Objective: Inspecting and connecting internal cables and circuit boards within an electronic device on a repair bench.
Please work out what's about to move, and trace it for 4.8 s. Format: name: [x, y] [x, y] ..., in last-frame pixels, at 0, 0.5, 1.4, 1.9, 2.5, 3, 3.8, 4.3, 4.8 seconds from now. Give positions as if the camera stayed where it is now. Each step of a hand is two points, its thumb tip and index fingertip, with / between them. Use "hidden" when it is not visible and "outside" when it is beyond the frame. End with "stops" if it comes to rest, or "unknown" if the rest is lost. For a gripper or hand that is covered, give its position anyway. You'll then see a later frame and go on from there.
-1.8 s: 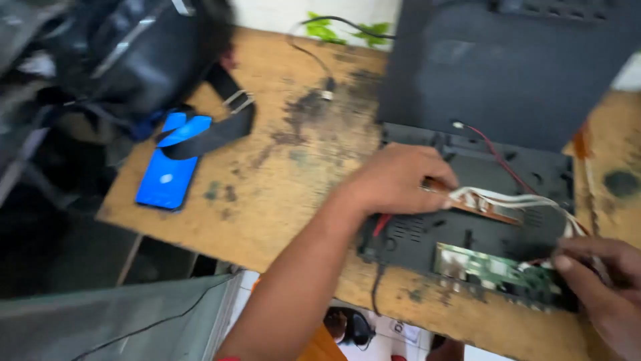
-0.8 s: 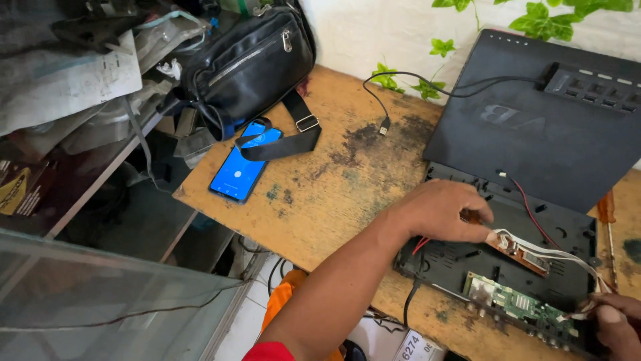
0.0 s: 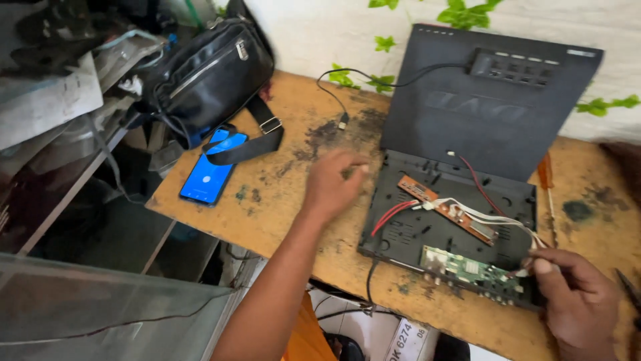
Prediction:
left hand: [363, 167]/[366, 163] [364, 152]/[359, 146] [391, 150]/[391, 152] [365, 211]/[364, 202] [288, 251]/[281, 236] [261, 234]/[250, 216] [181, 195]/[172, 185] [192, 203]/[169, 188] [202, 216]/[182, 203]

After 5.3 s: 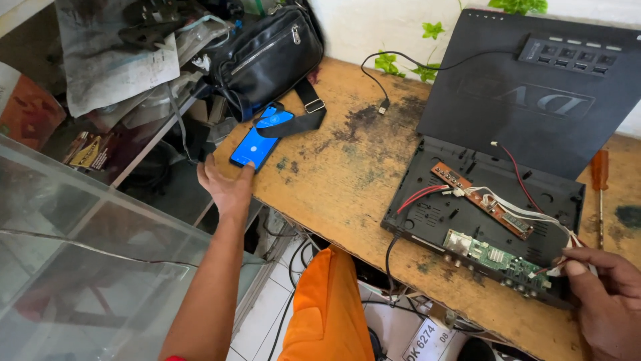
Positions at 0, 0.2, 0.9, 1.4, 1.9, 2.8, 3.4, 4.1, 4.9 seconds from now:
white and red wire harness: [556, 221] [554, 221] [555, 221] [555, 221] [556, 222] [570, 226] [563, 221] stops
left hand: [249, 164]/[211, 157] [238, 168]/[200, 165] [251, 213]/[242, 170] [248, 209]/[243, 164] [260, 214]/[248, 170] [405, 182]/[404, 172] [477, 189]/[481, 182] [472, 185]/[472, 186] [470, 194]/[467, 192]
right hand: [573, 263]/[569, 251] [570, 264]/[568, 252] [572, 264]/[568, 251] [569, 263]/[568, 251] [570, 262]/[569, 251] [561, 265]/[576, 250] [550, 265]/[559, 252] [559, 265]/[567, 253] [553, 263]/[562, 249]

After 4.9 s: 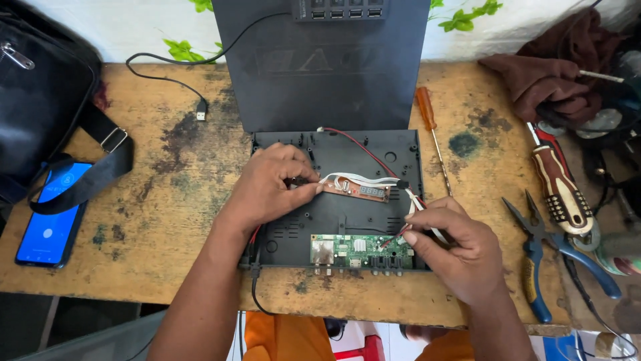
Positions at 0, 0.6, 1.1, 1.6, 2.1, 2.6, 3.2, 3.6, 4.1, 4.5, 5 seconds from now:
left hand: [319, 187]/[317, 183] [319, 187]/[317, 182] [319, 187]/[318, 182] [319, 187]/[317, 183] [321, 187]/[318, 183] [320, 187]/[318, 183] [319, 187]/[319, 182] [320, 183]/[319, 180] [250, 145]/[256, 151] [222, 108]/[226, 100] [223, 92]/[232, 122]
right hand: [407, 237]/[409, 221] [412, 228]/[416, 225] [413, 233]/[416, 227] [406, 234]/[410, 228] [402, 235]/[405, 230] [398, 237]/[400, 234] [404, 231]/[408, 220] [413, 230]/[402, 217] [410, 231]/[405, 223] [405, 236]/[401, 226] [399, 230]/[395, 218]

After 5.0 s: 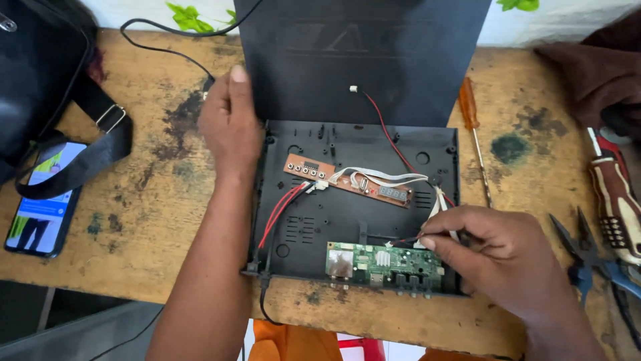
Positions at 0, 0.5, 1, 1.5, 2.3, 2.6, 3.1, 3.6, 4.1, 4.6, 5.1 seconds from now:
white and red wire harness: [433, 182] [410, 169] [411, 166] [405, 172] [408, 178] [409, 178] [410, 172] [408, 178] stops
left hand: [234, 71]/[243, 107] [261, 75]/[270, 77] [264, 75]/[271, 87] [264, 75]/[270, 83] [268, 77]/[269, 72] [270, 76]/[271, 82] [270, 78]/[268, 74] [272, 78]/[271, 87] [273, 77]/[269, 89] [274, 81]/[268, 74] [272, 81]/[267, 71]
right hand: [430, 245]/[425, 232] [407, 233]/[404, 223] [399, 232]/[382, 209] [390, 242]/[383, 239] [394, 246]/[384, 241] [411, 242]/[388, 224] [400, 236]/[386, 214] [399, 244]/[387, 223] [400, 242]/[388, 228] [399, 235]/[390, 224] [398, 243]/[386, 225]

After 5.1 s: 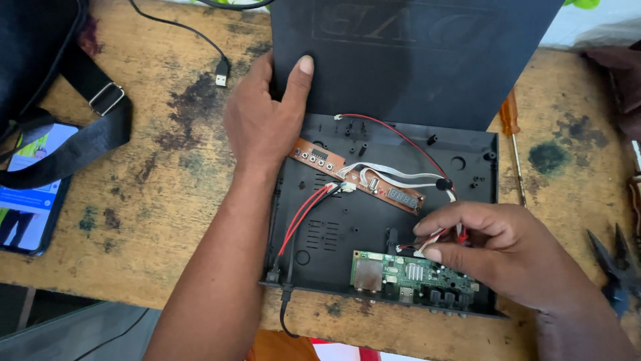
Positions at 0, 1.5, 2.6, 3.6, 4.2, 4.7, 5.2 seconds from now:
white and red wire harness: [444, 185] [431, 205] [427, 207] [428, 198] [417, 186] [417, 189] [420, 195]
right hand: [430, 252]/[416, 231] [422, 276]/[403, 257] [410, 270]/[398, 264] [424, 264]/[412, 267] [429, 268]/[393, 270] [440, 265]/[400, 278] [411, 277]/[394, 271]

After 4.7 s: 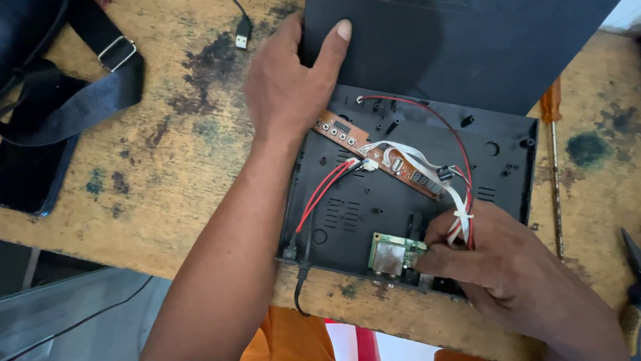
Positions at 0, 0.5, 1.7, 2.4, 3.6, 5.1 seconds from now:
white and red wire harness: [446, 173] [452, 180] [450, 186] [449, 184] [448, 184] [445, 186]
right hand: [463, 254]/[421, 265] [435, 265]/[417, 257] [430, 260]/[414, 262] [423, 263]/[420, 272] stops

